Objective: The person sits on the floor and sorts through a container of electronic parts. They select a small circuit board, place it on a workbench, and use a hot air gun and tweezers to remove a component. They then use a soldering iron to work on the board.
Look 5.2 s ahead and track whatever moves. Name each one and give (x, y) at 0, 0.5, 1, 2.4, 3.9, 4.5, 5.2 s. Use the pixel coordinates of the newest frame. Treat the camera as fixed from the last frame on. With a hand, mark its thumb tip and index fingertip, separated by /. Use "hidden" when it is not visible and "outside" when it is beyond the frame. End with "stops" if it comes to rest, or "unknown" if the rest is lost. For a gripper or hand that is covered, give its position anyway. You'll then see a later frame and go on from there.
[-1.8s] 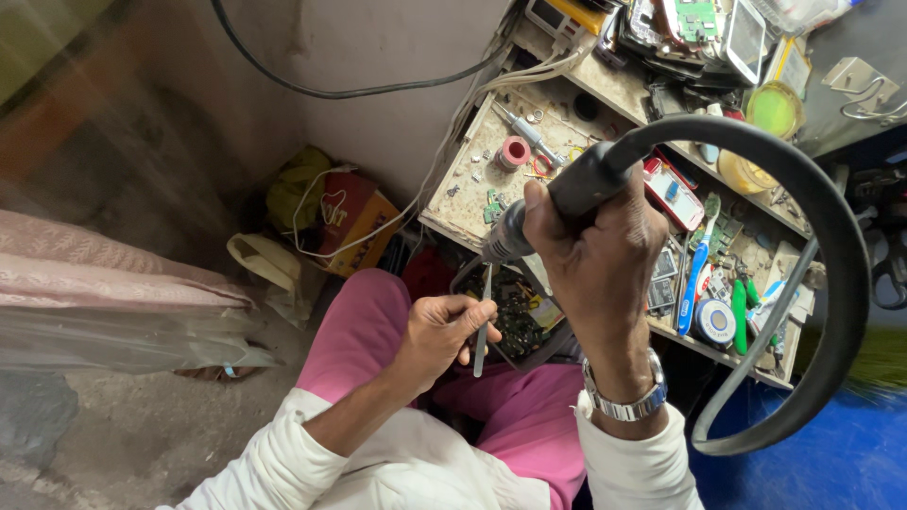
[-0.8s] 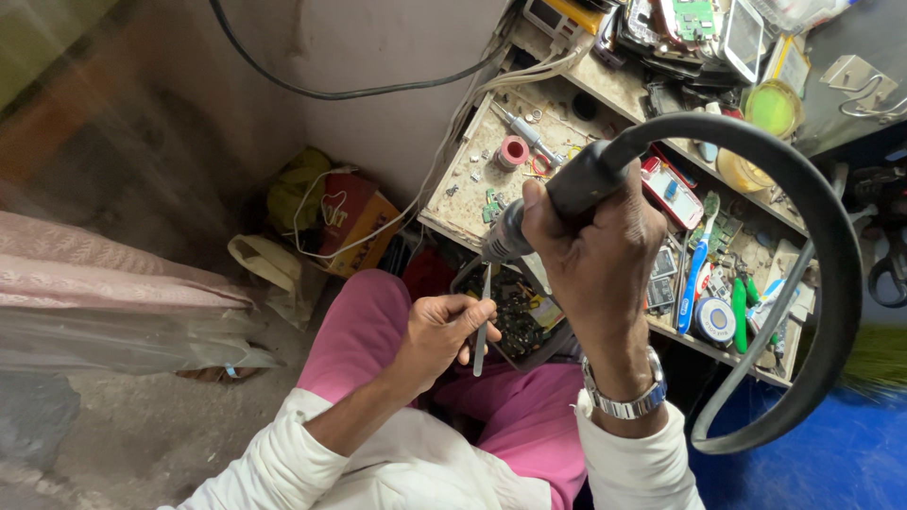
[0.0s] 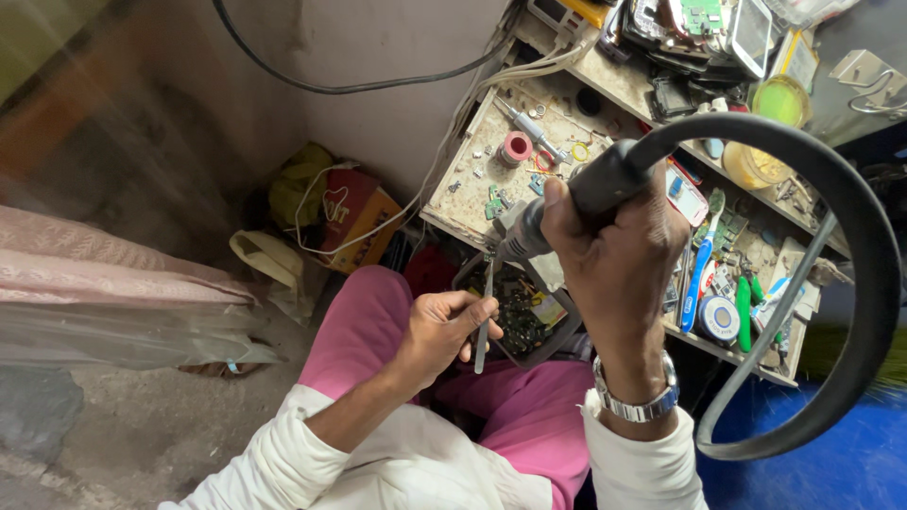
hot air gun with black hose: (581, 194) (571, 189) (563, 189) (573, 192) (559, 190) stops
right hand: (555, 183)/(595, 186) (544, 177)/(582, 179) (535, 178)/(578, 171) (544, 178)/(586, 175) (526, 178)/(572, 166) stops

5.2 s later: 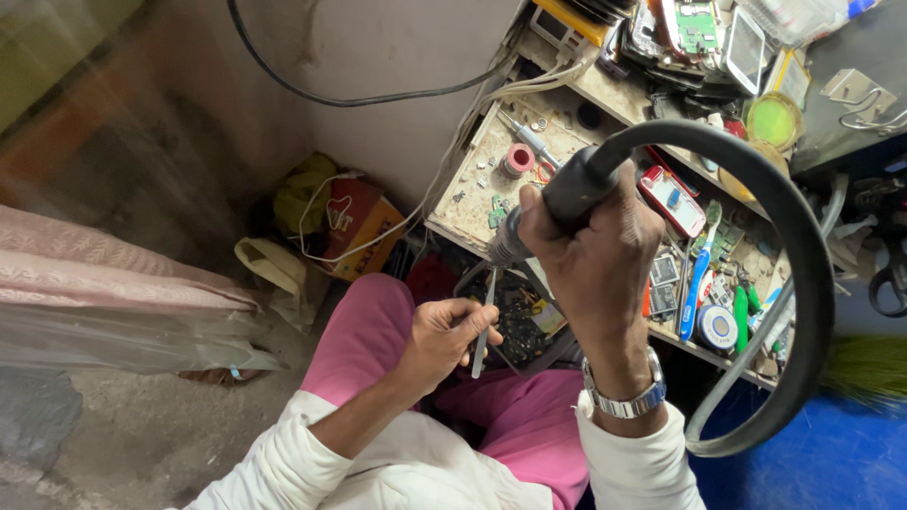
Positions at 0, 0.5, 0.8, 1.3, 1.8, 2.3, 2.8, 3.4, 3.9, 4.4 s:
hot air gun with black hose: (560, 200) (558, 200) (555, 203) (552, 205) (552, 205) (568, 202) (582, 197) stops
right hand: (530, 186)/(576, 177) (522, 190)/(568, 177) (521, 191)/(565, 182) (516, 193)/(562, 188) (519, 192)/(566, 185) (536, 192)/(578, 184) (551, 185)/(591, 186) stops

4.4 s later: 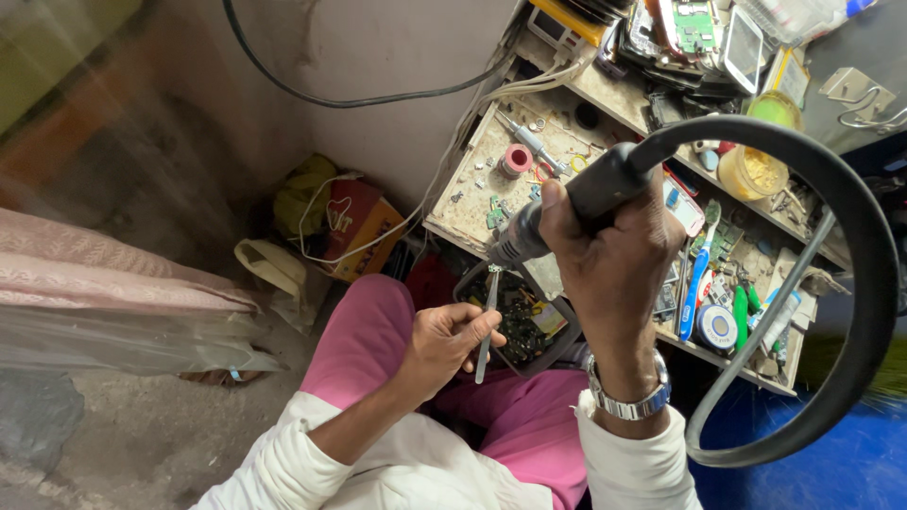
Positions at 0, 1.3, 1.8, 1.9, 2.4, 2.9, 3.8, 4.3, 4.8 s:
hot air gun with black hose: (584, 197) (581, 200) (571, 199) (571, 198) (565, 201) (570, 202) stops

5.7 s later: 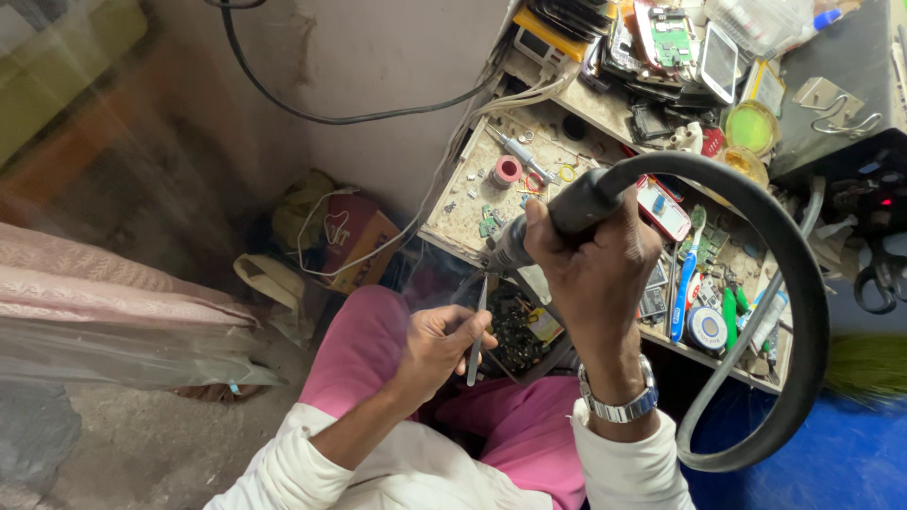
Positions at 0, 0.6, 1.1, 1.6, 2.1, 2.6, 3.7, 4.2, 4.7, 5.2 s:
hot air gun with black hose: (563, 211) (643, 208) (867, 212) (886, 121) (853, 107) (832, 132) stops
metal tweezers: (479, 330) (464, 341) (453, 365) (422, 353) (421, 347) (410, 320) (399, 286) (445, 232) (441, 224) (443, 237)
tiny metal component: hidden (474, 283) (474, 306) (456, 292) (461, 285) (457, 261) (453, 223) (501, 206) (486, 208) (492, 195)
left hand: (483, 316)/(487, 334) (469, 329)/(475, 342) (457, 354)/(462, 367) (428, 343)/(435, 346) (425, 338)/(431, 340) (416, 314)/(420, 311) (410, 276)/(413, 276) (445, 246)/(433, 239) (412, 221)/(407, 227) (426, 253)/(433, 228)
right hand: (531, 204)/(572, 208) (649, 196)/(676, 196) outside/(871, 247) outside/(887, 132) (884, 139)/(836, 128) (676, 211)/(683, 194) (880, 212)/outside (873, 232)/(886, 211) (691, 293)/(716, 267) (533, 300)/(546, 267)

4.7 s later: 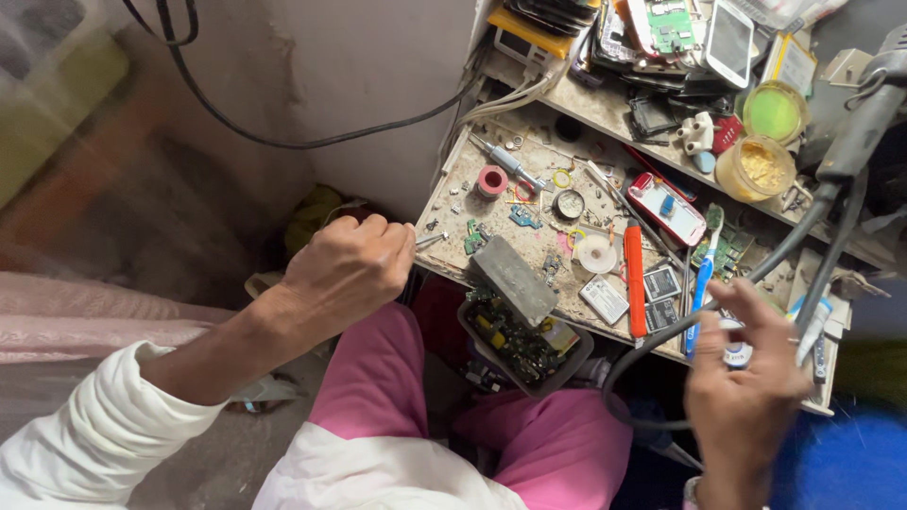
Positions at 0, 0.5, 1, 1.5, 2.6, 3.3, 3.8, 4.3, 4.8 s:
metal tweezers: (417, 246) (419, 260) (448, 317) (528, 255) (402, 386) (491, 343) (607, 315) (606, 306) (620, 293)
tiny metal component: (445, 235) (455, 209) stops
gray rectangular block: (513, 279) (512, 279) (512, 280) (636, 277) (664, 282) (655, 267) stops
small green circuit board: (480, 296) (492, 286) (504, 277) (516, 268) stops
left hand: (386, 245)/(380, 251) (403, 277)/(408, 251) (456, 309)/(462, 287) (501, 245)/(506, 243) (425, 386)/(437, 373) (513, 357)/(521, 312) (525, 282)/(513, 263) (515, 280)/(516, 253) (516, 279)/(516, 252)
right hand: (698, 313)/(725, 283) (520, 324)/(532, 288) (516, 320)/(530, 287) (634, 320)/(660, 298) (639, 310)/(671, 310) (502, 384)/(491, 365) (614, 334)/(624, 321) (610, 328)/(618, 308) (615, 308)/(634, 305)

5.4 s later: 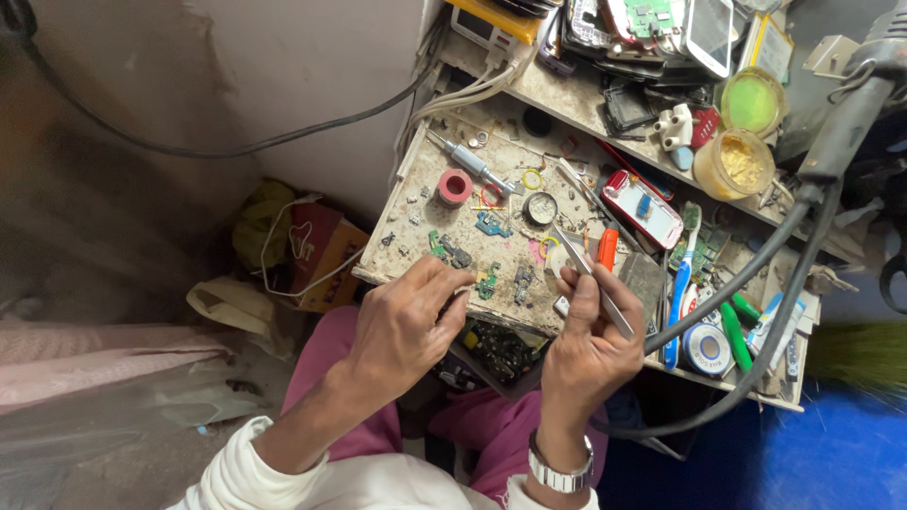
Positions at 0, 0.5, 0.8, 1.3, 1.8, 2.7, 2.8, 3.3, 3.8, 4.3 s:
metal tweezers: (592, 280) (582, 246) (579, 249) (588, 254) (578, 249) (588, 254) (592, 264) (530, 324) (518, 322) (516, 321)
left hand: (465, 296)/(471, 276) (501, 271)/(510, 224) (530, 207)/(561, 150) (514, 199)/(558, 136) (530, 218)/(556, 139) (513, 198)/(556, 134) (501, 198)/(543, 139) (482, 311)/(479, 288) stops
right hand: (587, 281)/(595, 268) (574, 249)/(579, 239) (570, 247)/(575, 239) (584, 253)/(592, 242) (571, 247)/(577, 237) (583, 254)/(590, 242) (584, 266)/(592, 254) (526, 327)/(530, 318) (518, 330)/(517, 322) (518, 335)/(513, 327)

